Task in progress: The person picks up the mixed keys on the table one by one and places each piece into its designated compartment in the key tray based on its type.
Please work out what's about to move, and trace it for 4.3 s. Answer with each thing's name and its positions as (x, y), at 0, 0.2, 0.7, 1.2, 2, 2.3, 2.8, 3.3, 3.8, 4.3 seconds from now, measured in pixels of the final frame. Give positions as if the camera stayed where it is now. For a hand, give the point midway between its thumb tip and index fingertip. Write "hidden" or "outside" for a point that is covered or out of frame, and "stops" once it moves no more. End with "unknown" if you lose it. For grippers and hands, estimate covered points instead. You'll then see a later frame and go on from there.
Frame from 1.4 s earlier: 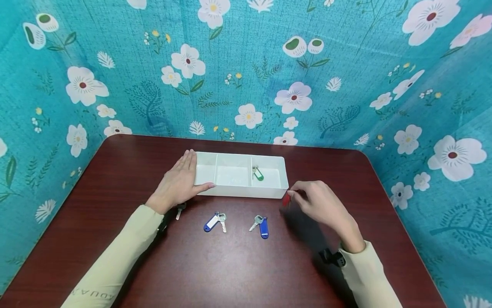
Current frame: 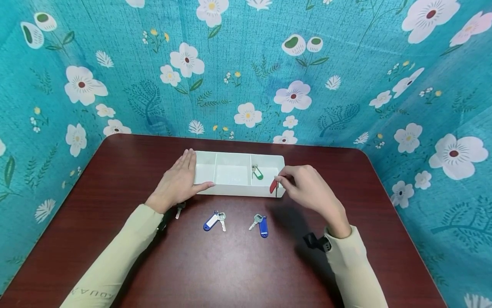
key with red tag: (274, 186) (273, 185) (268, 181) (265, 175) (261, 166) (258, 165) (252, 162) (248, 160) (243, 160) (242, 162)
right hand: (281, 183) (279, 181) (274, 176) (271, 170) (268, 160) (265, 159) (257, 156) (252, 155) stops

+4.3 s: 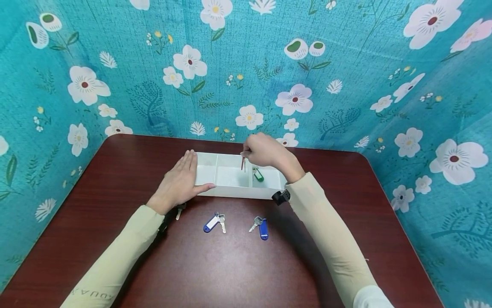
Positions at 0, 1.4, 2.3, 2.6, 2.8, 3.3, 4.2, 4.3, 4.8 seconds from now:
key with red tag: (244, 163) (234, 167) (230, 169) (229, 169) stops
right hand: (252, 156) (240, 160) (235, 165) stops

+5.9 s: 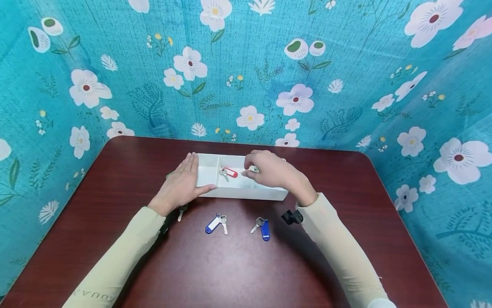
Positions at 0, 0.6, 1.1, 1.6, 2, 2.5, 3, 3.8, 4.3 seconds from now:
right hand: (247, 173) (257, 183) (267, 196) (269, 208) (268, 216) stops

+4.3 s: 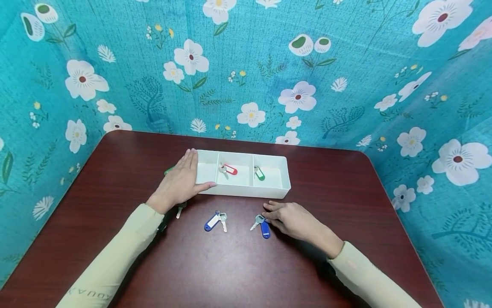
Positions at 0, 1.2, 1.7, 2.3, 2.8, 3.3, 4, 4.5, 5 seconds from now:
key with blue tag: (262, 226) (261, 214) (259, 205) (256, 197) (253, 191) (246, 187) (238, 180) (231, 174) (223, 169)
right hand: (270, 218) (266, 208) (264, 201) (262, 193) (256, 186) (250, 182) (241, 173) (233, 166) (224, 160)

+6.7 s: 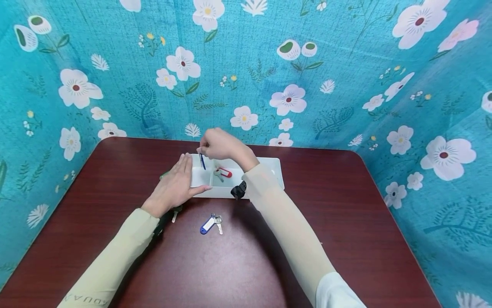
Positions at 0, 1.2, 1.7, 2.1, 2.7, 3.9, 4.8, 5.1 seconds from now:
key with blue tag: (202, 162) (198, 163) (197, 165) (196, 165) (198, 168) (203, 173) stops
right hand: (206, 154) (200, 156) (199, 158) (197, 158) (199, 159) (200, 157) (212, 158) (220, 163)

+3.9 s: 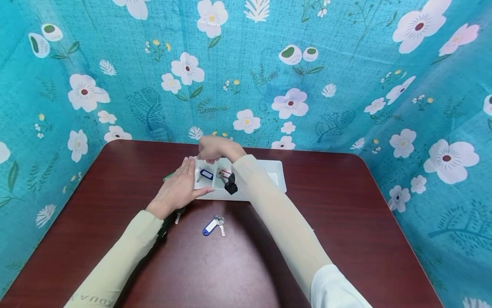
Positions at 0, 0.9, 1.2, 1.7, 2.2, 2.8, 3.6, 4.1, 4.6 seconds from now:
left hand: (206, 173) (206, 174) (207, 174) (207, 174) (207, 174) (207, 175) (200, 188) (208, 204) (216, 215)
right hand: (203, 159) (215, 160) (222, 165) (241, 170) (256, 170) (265, 173) (272, 173) unknown

